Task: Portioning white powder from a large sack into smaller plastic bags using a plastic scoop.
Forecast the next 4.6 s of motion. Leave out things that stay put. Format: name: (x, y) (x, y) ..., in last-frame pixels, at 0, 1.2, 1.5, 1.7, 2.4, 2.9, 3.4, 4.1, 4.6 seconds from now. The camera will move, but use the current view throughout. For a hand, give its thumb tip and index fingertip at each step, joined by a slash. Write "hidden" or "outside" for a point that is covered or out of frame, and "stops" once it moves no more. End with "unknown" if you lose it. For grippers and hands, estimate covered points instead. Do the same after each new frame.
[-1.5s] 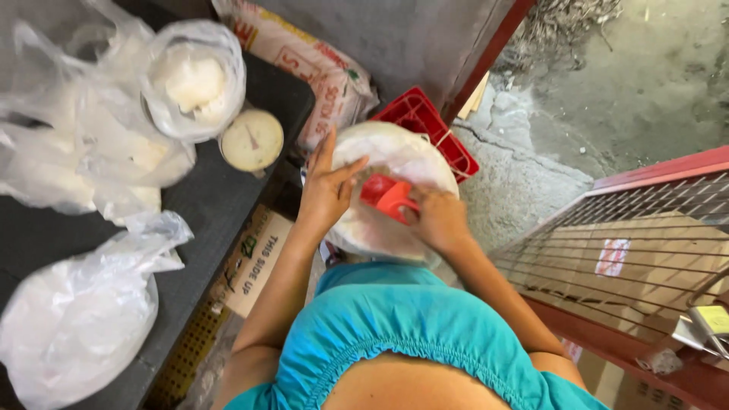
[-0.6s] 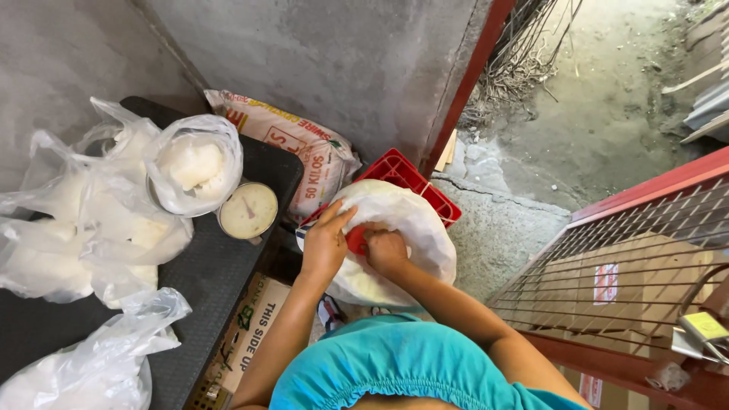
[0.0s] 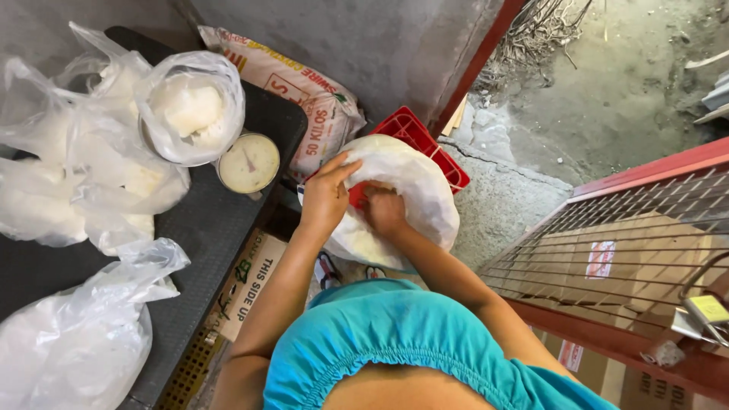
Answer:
red plastic scoop: (360, 196) (365, 181) (365, 186) (377, 198) (369, 182) (234, 109) (182, 94) (164, 91) (161, 94)
left hand: (337, 181)/(357, 161) (331, 165)/(350, 145) (329, 161)/(347, 142) (326, 159)/(342, 140) (293, 178)/(294, 158) (188, 156)/(182, 134) (155, 143)/(141, 126) (154, 143)/(126, 113) (152, 138)/(123, 111)
right hand: (362, 205)/(364, 195) (369, 192)/(373, 184) (376, 196)/(381, 193) (396, 215)/(401, 213) (400, 204)/(406, 203) (268, 116)/(278, 115) (224, 102)/(220, 91) (207, 106)/(192, 98) (200, 108)/(186, 99)

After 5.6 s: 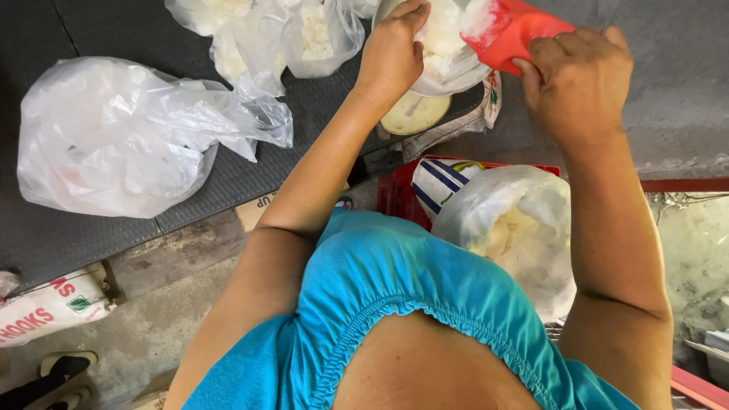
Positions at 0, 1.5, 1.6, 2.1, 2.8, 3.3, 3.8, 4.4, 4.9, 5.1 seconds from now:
red plastic scoop: (510, 33) (509, 37) (509, 39) (508, 31) (538, 59) (645, 248) (510, 243) (492, 207) (486, 212) (492, 221)
left hand: (415, 44)/(427, 3) (413, 41)/(429, 1) (413, 41)/(429, 1) (407, 44)/(421, 3) (411, 58)/(423, 7) (521, 160)/(554, 145) (507, 197)/(541, 196) (505, 209)/(544, 211) (532, 218)/(570, 219) (529, 216)/(569, 216)
right hand: (530, 72)/(536, 62) (530, 76)/(537, 65) (531, 76)/(539, 67) (531, 75)/(539, 63) (540, 97)/(559, 90) (657, 293)/(665, 301) (509, 258)/(516, 261) (496, 216)/(502, 201) (470, 216)/(474, 207) (478, 215)/(480, 210)

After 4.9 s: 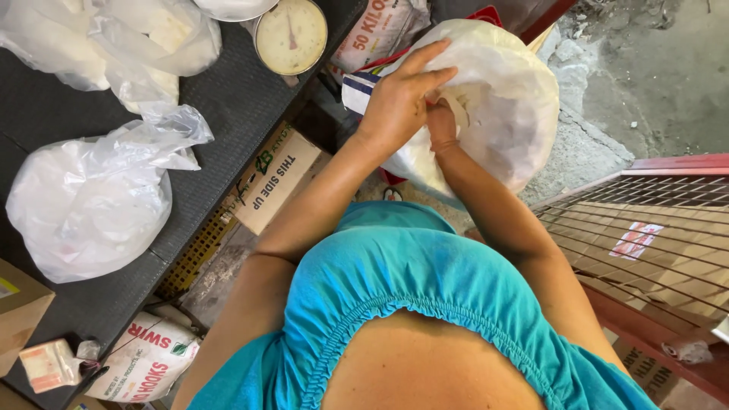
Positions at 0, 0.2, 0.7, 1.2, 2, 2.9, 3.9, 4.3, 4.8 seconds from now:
red plastic scoop: (431, 100) (432, 108) (439, 138) (450, 135) (446, 135) (392, 37) outside outside outside
left hand: (419, 91)/(452, 68) (412, 91)/(447, 66) (384, 79)/(416, 51) (371, 86)/(399, 59) (379, 94)/(403, 62) (273, 37)/outside (192, 9)/outside outside outside
right hand: (416, 114)/(416, 103) (412, 111)/(411, 104) (451, 153)/(458, 153) (471, 160)/(481, 155) (474, 163)/(485, 157) (433, 66)/(446, 57) outside outside outside

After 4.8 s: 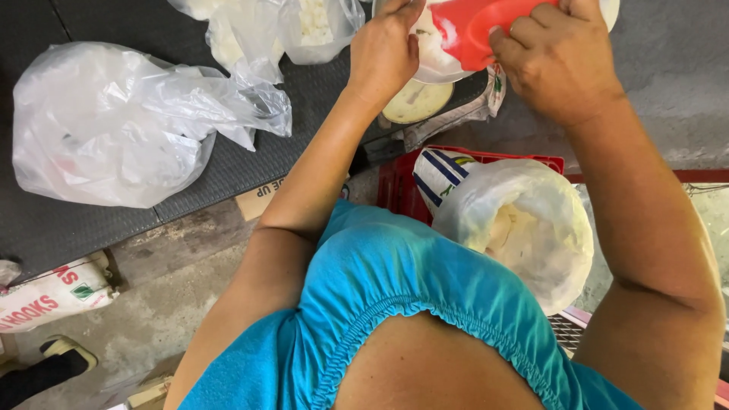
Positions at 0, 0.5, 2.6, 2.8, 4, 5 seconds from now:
red plastic scoop: (481, 27) (494, 34) (622, 199) (632, 257) (491, 206) (530, 242)
left hand: (409, 39)/outside (410, 47)/(426, 4) (493, 115)/(494, 93) (526, 172)/(556, 161) (453, 210)/(515, 194) (468, 186)/(527, 158)
right hand: (518, 51)/(511, 43) (519, 54)/(520, 58) (654, 213)/(663, 201) (653, 296)/(664, 285) (489, 219)/(491, 203) (545, 279)/(557, 266)

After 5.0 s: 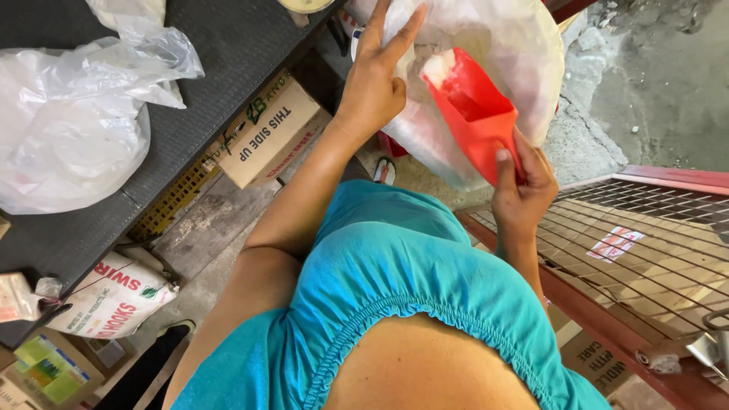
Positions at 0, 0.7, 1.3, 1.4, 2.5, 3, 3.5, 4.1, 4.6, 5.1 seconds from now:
red plastic scoop: (474, 114) (515, 40) outside outside outside outside outside outside outside (530, 127)
left hand: (387, 78)/(423, 13) (385, 37)/outside outside outside outside outside outside outside outside (445, 69)/(473, 31)
right hand: (501, 149)/(510, 129) (565, 93)/(590, 58) outside outside outside outside outside outside (611, 9)/outside (559, 163)/(576, 149)

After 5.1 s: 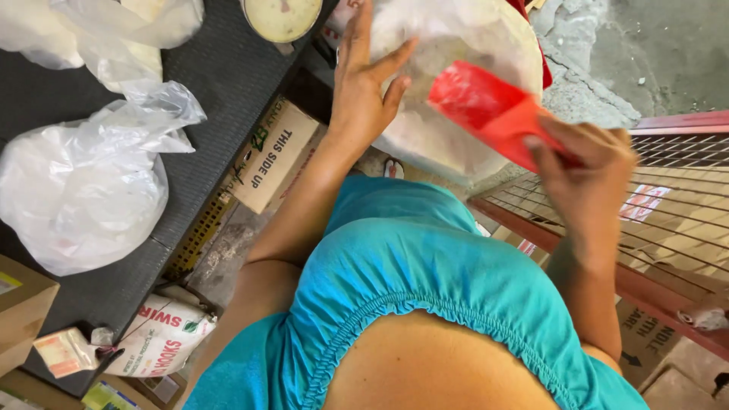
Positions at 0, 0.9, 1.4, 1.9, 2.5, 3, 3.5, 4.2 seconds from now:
red plastic scoop: (494, 113) (414, 91) (432, 96) (457, 103) (435, 1) outside outside outside
left hand: (403, 78)/(415, 39) (393, 92)/(420, 51) (417, 96)/(451, 56) (373, 48)/(380, 2) (325, 35)/outside outside outside outside
right hand: (531, 142)/(543, 125) (407, 87)/(405, 74) (424, 90)/(428, 78) (491, 136)/(502, 117) (501, 48)/(521, 8) outside outside outside

